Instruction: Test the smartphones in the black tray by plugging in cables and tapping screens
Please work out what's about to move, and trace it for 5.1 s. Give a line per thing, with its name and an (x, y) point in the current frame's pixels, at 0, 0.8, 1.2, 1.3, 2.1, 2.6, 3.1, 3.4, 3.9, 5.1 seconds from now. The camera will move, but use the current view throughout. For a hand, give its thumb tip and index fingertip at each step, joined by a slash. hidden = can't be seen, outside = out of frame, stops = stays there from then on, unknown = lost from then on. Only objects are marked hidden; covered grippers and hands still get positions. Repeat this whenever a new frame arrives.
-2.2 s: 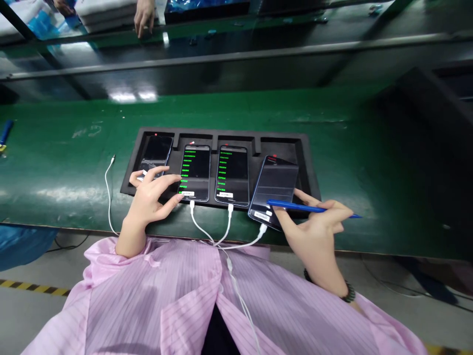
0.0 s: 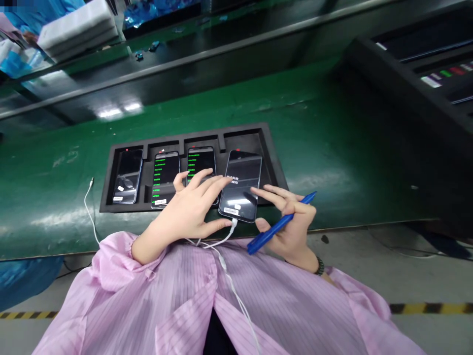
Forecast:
blue pen: (282, 223) (274, 199) (275, 206) (275, 205) (276, 211) (283, 211) (267, 223) (266, 214) (270, 216) (222, 198)
left hand: (233, 223)/(230, 179) (234, 220)/(241, 180) (235, 222)/(238, 177) (235, 222)/(239, 178) (236, 221)/(241, 179) (236, 221)/(236, 176) (189, 206)/(186, 183) (202, 206)/(199, 189) (165, 177)/(166, 158) (159, 212)/(161, 189)
right hand: (253, 217)/(277, 220) (257, 185)/(255, 182) (262, 192)/(270, 194) (259, 194)/(268, 196) (257, 200)/(272, 201) (261, 201)/(277, 202) (247, 215)/(250, 210) (247, 205)/(250, 200) (248, 212)/(254, 203) (203, 205)/(207, 184)

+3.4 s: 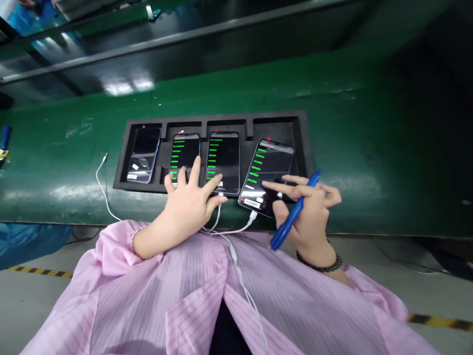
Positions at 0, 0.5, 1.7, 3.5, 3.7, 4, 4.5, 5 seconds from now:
blue pen: (296, 210) (303, 213) (246, 188) hidden (319, 189) (325, 190) (324, 191) (337, 193)
white earphone cable with jack plug: (103, 190) (103, 190) (103, 190) (103, 190) (103, 190) (103, 190) (102, 174) (162, 207)
left hand: (221, 193)/(218, 176) (187, 158)/(189, 137) (176, 195)/(177, 172) (170, 199)/(176, 177) (165, 198)/(169, 172) (108, 168)/(99, 165) (98, 169)/(99, 169) (162, 202)/(164, 213)
right hand: (273, 198)/(278, 193) (276, 206)/(284, 196) (224, 192)/(230, 171) unknown

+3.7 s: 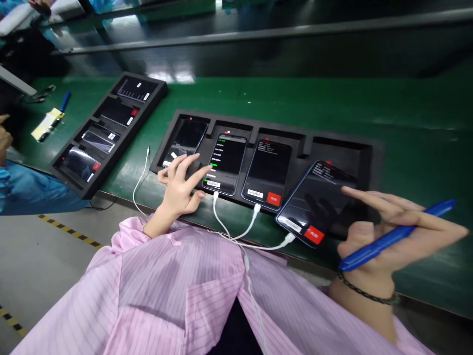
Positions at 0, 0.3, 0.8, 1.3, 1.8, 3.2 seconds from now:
blue pen: (397, 235) (410, 239) (408, 239) (436, 248) (402, 243) (236, 139)
white earphone cable with jack plug: (137, 183) (137, 183) (141, 153) (197, 201) (203, 199) (204, 198)
left hand: (205, 193)/(209, 168) (148, 149)/(140, 144) (138, 147)/(139, 147) (200, 196)/(194, 206) (202, 198)/(202, 211) (211, 188)/(209, 200)
right hand: (336, 220)/(388, 223) (355, 220)/(397, 224) (356, 220)/(394, 227) (411, 232)/(410, 223) (374, 218)/(356, 202) (225, 142)/(227, 138)

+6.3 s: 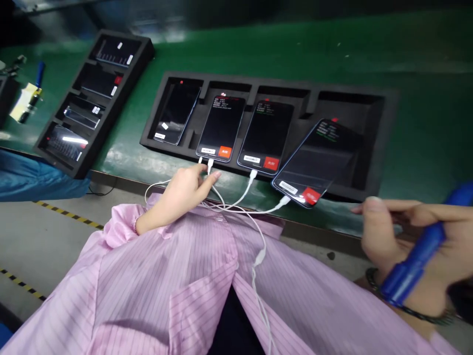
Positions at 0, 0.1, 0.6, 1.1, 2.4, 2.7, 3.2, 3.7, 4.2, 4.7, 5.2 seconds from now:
blue pen: (427, 245) (412, 235) (404, 220) (402, 212) (383, 194) (365, 189) (373, 202) (325, 137) (260, 124) (318, 267) (311, 279)
white earphone cable with jack plug: (157, 184) (157, 183) (180, 176) stops
white multi-head USB cable: (225, 208) (225, 208) (226, 207) (226, 207) (252, 210) (252, 211) (251, 211) (268, 200) (269, 196) (269, 194) (269, 192)
blue-edged smartphone: (318, 163) (318, 163) (318, 163) (318, 163) (318, 163) (318, 163) (318, 163) (318, 163) (308, 176) (314, 169) (319, 163)
left hand: (219, 174)/(211, 179) (220, 172)/(211, 176) (215, 166)/(203, 169) (209, 167)/(205, 171) (258, 176)/(245, 184) (270, 159)/(257, 162) (269, 162)/(255, 163) (286, 202)/(263, 212) (284, 205)/(264, 212) unknown
right hand: (357, 197)/(397, 233) (354, 196)/(392, 228) (354, 183)/(381, 206) (352, 177)/(385, 195) (332, 179)/(352, 159) (324, 176)/(338, 160) (326, 183)/(340, 163) (289, 144)/(300, 127) (239, 139)/(245, 121) (276, 262)/(279, 259) unknown

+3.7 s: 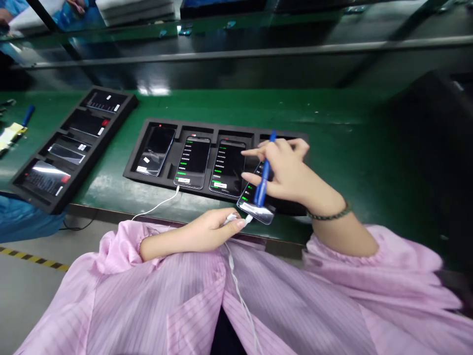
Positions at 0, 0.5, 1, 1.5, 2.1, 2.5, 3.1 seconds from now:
blue pen: (265, 170) (221, 160) (266, 274) (263, 286) (258, 301) (260, 302) (300, 232)
white multi-head USB cable: (233, 221) (236, 217) (236, 216) (236, 214) (240, 211) (247, 215) (168, 214)
blue-edged smartphone: (259, 197) (259, 199) (262, 193) (266, 188) (266, 188) (265, 187) (258, 189)
right hand: (242, 175)/(249, 162) (207, 171)/(211, 157) (238, 275)/(241, 273) unknown

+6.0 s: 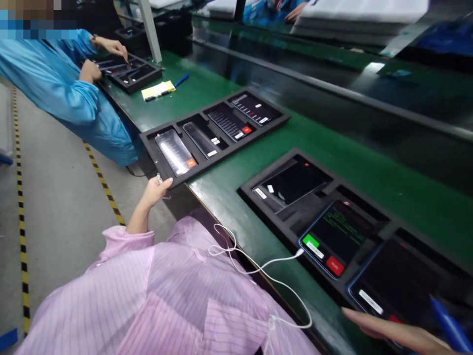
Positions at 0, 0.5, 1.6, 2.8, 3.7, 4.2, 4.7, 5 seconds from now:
blue pen: hidden hidden (249, 133) (328, 145) (259, 142) (258, 131) (252, 132) (252, 131)
black foam tray with four phones: (216, 132) (224, 145) stops
white multi-head USB cable: (160, 181) (158, 186) (162, 164) hidden (167, 179) (167, 157) (177, 166) (181, 170)
left hand: (176, 179)/(161, 186) (171, 190)/(166, 195) (169, 161)/(163, 169) (190, 154)/(177, 158) (162, 182)/(173, 174) (163, 160)/(173, 159) (166, 179)/(181, 169) (169, 176)/(184, 169)

